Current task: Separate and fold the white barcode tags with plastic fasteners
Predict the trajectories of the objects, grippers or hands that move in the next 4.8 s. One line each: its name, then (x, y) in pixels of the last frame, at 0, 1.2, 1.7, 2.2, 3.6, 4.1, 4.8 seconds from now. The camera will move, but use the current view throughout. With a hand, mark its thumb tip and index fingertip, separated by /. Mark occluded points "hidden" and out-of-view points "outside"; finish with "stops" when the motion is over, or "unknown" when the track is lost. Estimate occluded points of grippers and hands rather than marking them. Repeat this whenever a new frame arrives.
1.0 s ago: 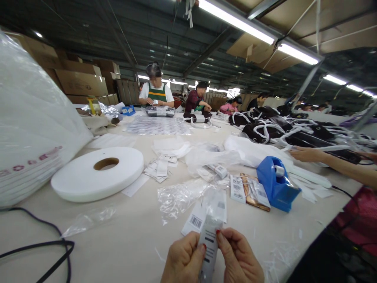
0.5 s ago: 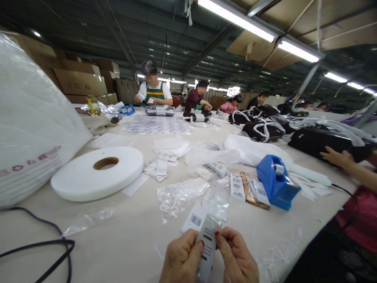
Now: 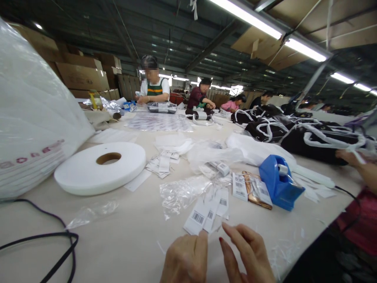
stack of white barcode tags: (204, 236) (220, 245) (214, 252) (209, 247) stops
small clear plastic bag: hidden (224, 243) (232, 234) (216, 232) (213, 234) (213, 237) (212, 237)
left hand: (199, 247)/(207, 234) (224, 261)/(217, 244) (219, 250)/(206, 255) (213, 244)/(209, 257) (203, 244)/(204, 262) stops
right hand: (229, 241)/(225, 227) (239, 253)/(230, 250) unknown

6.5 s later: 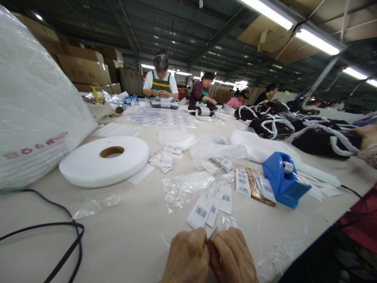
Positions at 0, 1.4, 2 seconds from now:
stack of white barcode tags: hidden (205, 249) (212, 241)
small clear plastic bag: (224, 226) (211, 221) (217, 229)
left hand: (200, 242)/(204, 257) (208, 229)/(202, 239) (209, 238)/(206, 256)
right hand: (213, 243)/(209, 245) (221, 241)/(215, 244) (217, 240)/(213, 239)

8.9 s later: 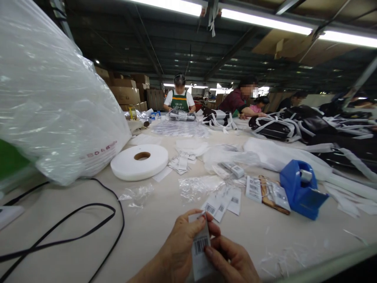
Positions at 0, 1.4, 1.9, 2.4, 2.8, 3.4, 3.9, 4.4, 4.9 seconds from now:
stack of white barcode tags: (201, 246) hidden hidden (191, 184) (167, 177) (158, 180) (159, 181) (165, 183) (160, 180)
left hand: (207, 216)/(209, 218) (227, 226)/(229, 222) unknown

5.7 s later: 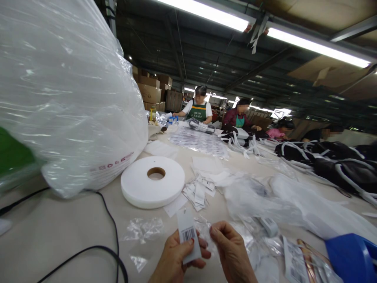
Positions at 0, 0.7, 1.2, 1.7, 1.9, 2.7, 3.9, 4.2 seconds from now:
stack of white barcode tags: (188, 235) (185, 233) (182, 225) (209, 252) (213, 255) (214, 257) (207, 249) (213, 254)
thin plastic tag fastener: (206, 226) (208, 237) (209, 265) outside outside outside outside outside
left hand: (198, 236)/(198, 234) (194, 236)/(195, 232) (191, 230)/(194, 222) (220, 264)/(221, 246) (224, 265)/(225, 249) (227, 266)/(227, 246) (220, 257)/(221, 241) (227, 262)/(228, 252)
right hand: (212, 228)/(214, 237) (214, 245)/(212, 245) unknown

